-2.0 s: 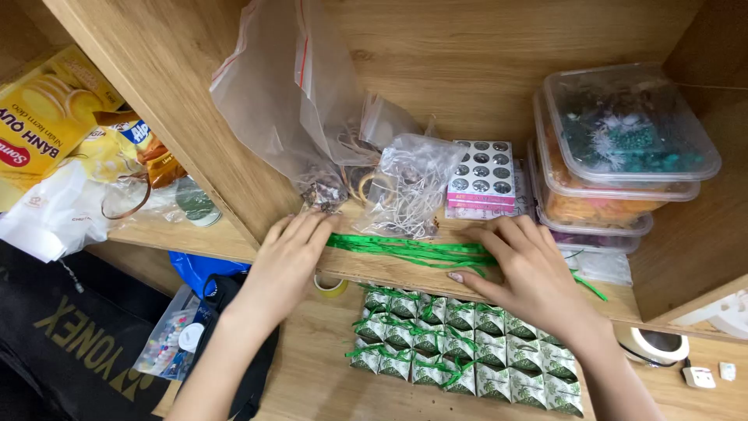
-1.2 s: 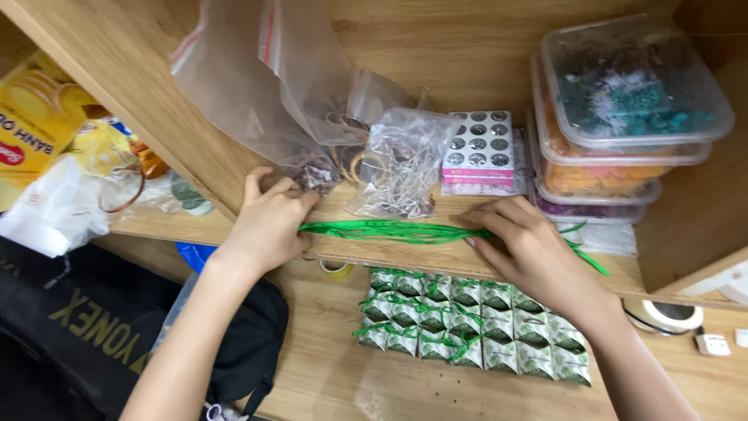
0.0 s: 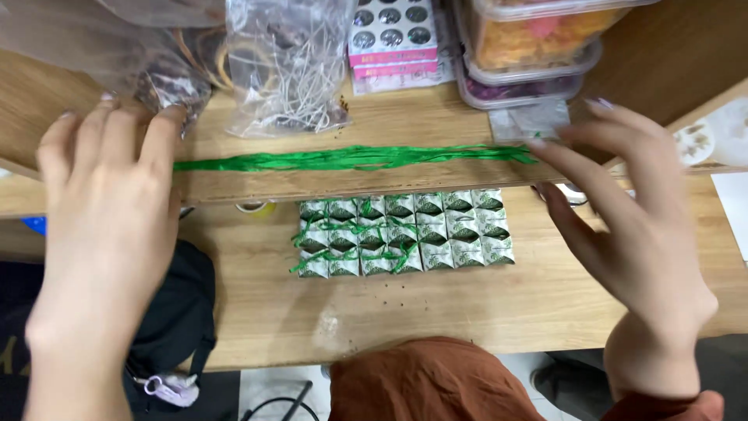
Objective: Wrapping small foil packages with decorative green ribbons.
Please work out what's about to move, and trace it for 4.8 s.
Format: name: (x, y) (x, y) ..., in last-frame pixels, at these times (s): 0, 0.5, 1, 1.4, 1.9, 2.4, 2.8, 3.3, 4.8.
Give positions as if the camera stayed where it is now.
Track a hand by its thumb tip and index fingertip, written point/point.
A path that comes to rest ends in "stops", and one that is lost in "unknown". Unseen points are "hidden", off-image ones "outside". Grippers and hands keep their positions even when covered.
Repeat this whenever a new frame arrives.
small green and white package: (429, 207) (429, 207) (440, 217) (447, 223) (454, 229) (405, 320) (417, 335) (412, 333) (396, 301)
green ribbon: hidden hidden hidden hidden (447, 224) (400, 303) (405, 305) (400, 298) (468, 264)
left hand: (163, 183)/(169, 121) (394, 262)/(386, 236) (434, 186)/(429, 174) (441, 181)/(440, 168) (455, 246)/(441, 226) (417, 317)/(402, 307) (425, 334)/(403, 307) (421, 327)/(404, 311) (403, 317)/(383, 281)
right hand: (550, 189)/(539, 144) (453, 205)/(462, 207) (461, 189)/(452, 178) (482, 172)/(477, 161) (531, 221)/(525, 215) (416, 308)/(412, 302) (416, 306)/(413, 293) (421, 313)/(418, 309) (491, 274)/(491, 277)

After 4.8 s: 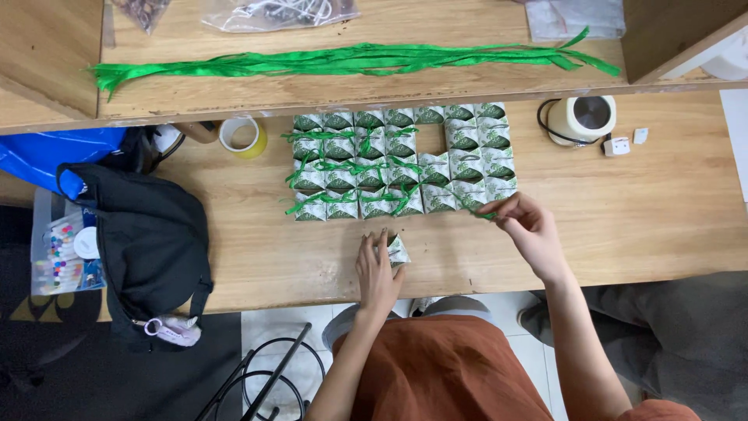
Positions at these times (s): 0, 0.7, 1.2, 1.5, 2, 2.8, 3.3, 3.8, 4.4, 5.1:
bundle of green ribbons: (356, 60) (356, 60) (356, 60) (356, 60) (337, 58) (352, 53) (368, 45) (369, 59) stops
small green and white package: (429, 115) (429, 115) (429, 115) (429, 115) (429, 115) (429, 115) (429, 115) hidden hidden (457, 247)
green ribbon: (477, 209) (457, 256) (405, 181) (271, 55) hidden hidden hidden hidden hidden hidden
left hand: (403, 265)/(383, 229) (443, 263)/(451, 264) (295, 189)/(304, 207) (126, 71)/(132, 58) (134, 71)/(138, 59) (134, 113)/(120, 37) (110, 97)/(114, 13) (342, 285)/(340, 277) (402, 257)/(366, 214) (451, 271)/(445, 218)
right hand: (501, 220)/(501, 222) (472, 234)/(473, 232) (495, 194)/(484, 181) (430, 62)/(426, 46) (444, 46)/(442, 27) (534, 65)/(541, 5) (607, 85)/(617, 47) (446, 115)/(451, 100) (453, 131)/(462, 119) (470, 235)/(476, 242)

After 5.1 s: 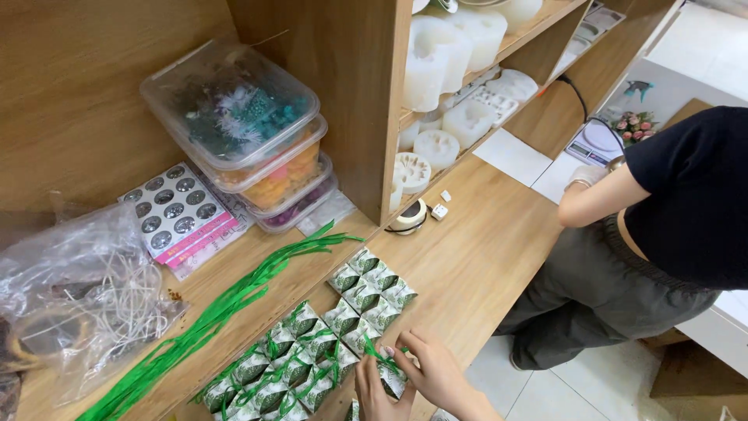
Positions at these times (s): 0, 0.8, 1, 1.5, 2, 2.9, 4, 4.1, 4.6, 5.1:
small green and white package: (390, 374) (380, 383) (389, 382) (398, 370) (412, 350) (403, 353) (358, 412) outside outside outside
green ribbon: (379, 354) (373, 359) (362, 360) (374, 352) (402, 358) (403, 349) (360, 379) (362, 362) (378, 365) (363, 388)
left hand: (413, 383)/(374, 346) (394, 390)/(358, 358) (396, 385)/(359, 361) (423, 370)/(374, 355) (413, 377)/(401, 368) (432, 370)/(417, 354) outside outside outside outside
right hand: (393, 354)/(401, 354) (423, 292)/(424, 312) (414, 291)/(410, 285) (398, 356)/(397, 345) (428, 324)/(417, 309) (430, 346)/(425, 341) (393, 352)/(388, 359) (399, 345)/(393, 350) (397, 357)/(396, 366) (387, 358)/(386, 361)

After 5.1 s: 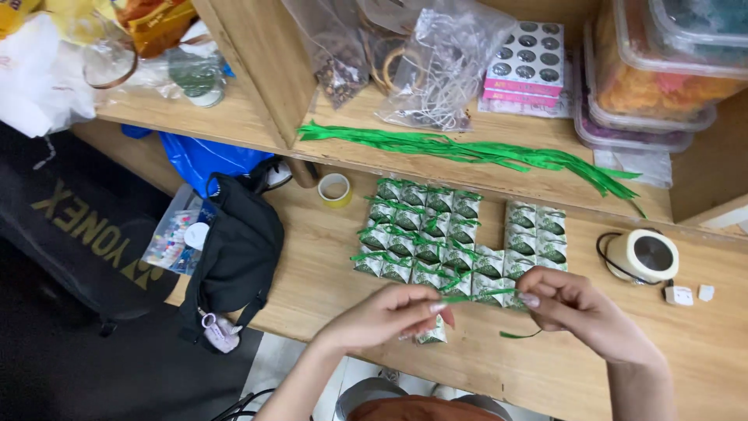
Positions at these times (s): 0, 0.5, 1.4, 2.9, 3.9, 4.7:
bundle of green ribbons: (473, 151) (473, 151) (454, 155) (471, 163) stops
small green and white package: (431, 331) (431, 331) (431, 331) (465, 322) (492, 238) (496, 244)
small green and white package: (382, 314) (384, 318) (384, 318) (384, 318) (384, 318) (434, 281)
green ribbon: (491, 294) (470, 183) (462, 162) hidden hidden hidden
left hand: (439, 311)/(451, 323) (327, 176)/(325, 168) (301, 130)/(300, 130) (395, 373)/(396, 350) (388, 392)/(387, 375) (377, 374)/(379, 360)
right hand: (527, 301)/(521, 303) (572, 198)/(571, 185) (583, 169)/(580, 155) (480, 319)/(476, 316) (475, 240)/(472, 227) (446, 278)/(441, 274)

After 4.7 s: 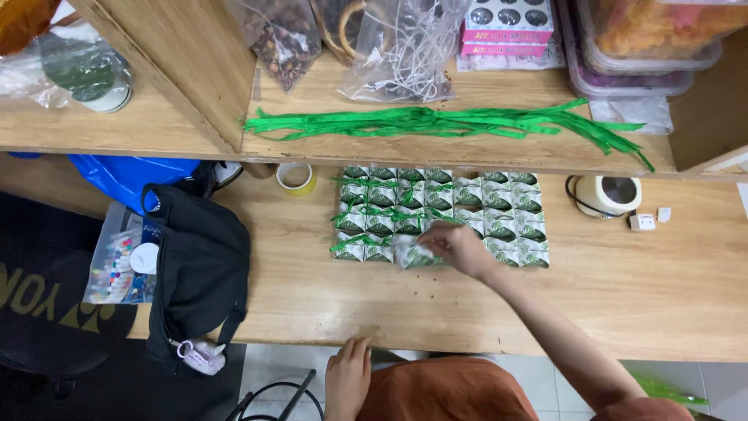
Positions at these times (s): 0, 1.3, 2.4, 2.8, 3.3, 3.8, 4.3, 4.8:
small green and white package: (414, 250) hidden (476, 185) stops
small green and white package: hidden (440, 254) (433, 302) (433, 303) (445, 297) stops
green ribbon: hidden (435, 253) (429, 302) (439, 293) (433, 285) (428, 284) stops
left hand: (368, 352)/(368, 338) (409, 339)/(403, 327) (427, 319)/(423, 281) (427, 320)/(424, 282) (457, 316)/(435, 287) (441, 304)/(440, 299) stops
right hand: (427, 247)/(421, 243) (447, 265)/(438, 244) (456, 292)/(439, 285) (470, 280)/(467, 277) (488, 301)/(484, 295) (459, 308)/(457, 299) (457, 308)/(457, 306) (456, 307)/(452, 304)

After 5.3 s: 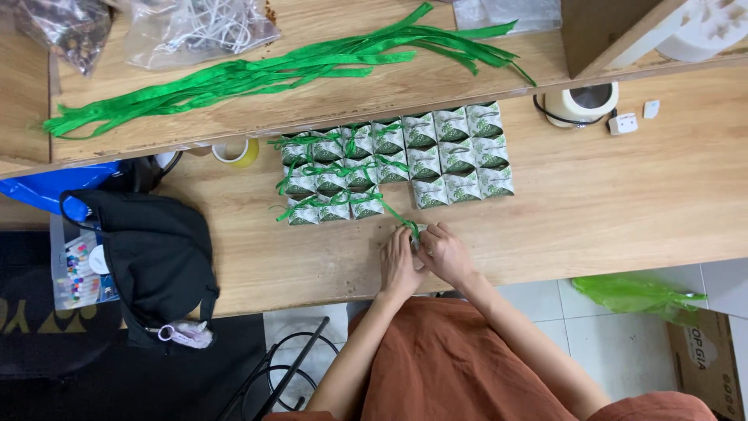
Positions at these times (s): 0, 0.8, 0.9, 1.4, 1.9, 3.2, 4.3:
small green and white package: (417, 239) (436, 237) (435, 237) (438, 239) (436, 237) (422, 264) (422, 264)
green ribbon: (408, 225) (429, 224) (429, 224) (429, 222) (426, 223) (477, 218) (279, 58)
left hand: (423, 259)/(412, 230) (436, 257)/(420, 218) (441, 256)/(422, 223) (434, 244)/(428, 245) (436, 245)/(430, 248) (434, 215)/(440, 206) (69, 104)/(78, 86)
right hand: (421, 249)/(426, 244) (451, 245)/(453, 241) (448, 245)/(450, 242) (455, 245)/(458, 242) (448, 241)/(448, 231) (495, 200)/(488, 202) (457, 14)/outside

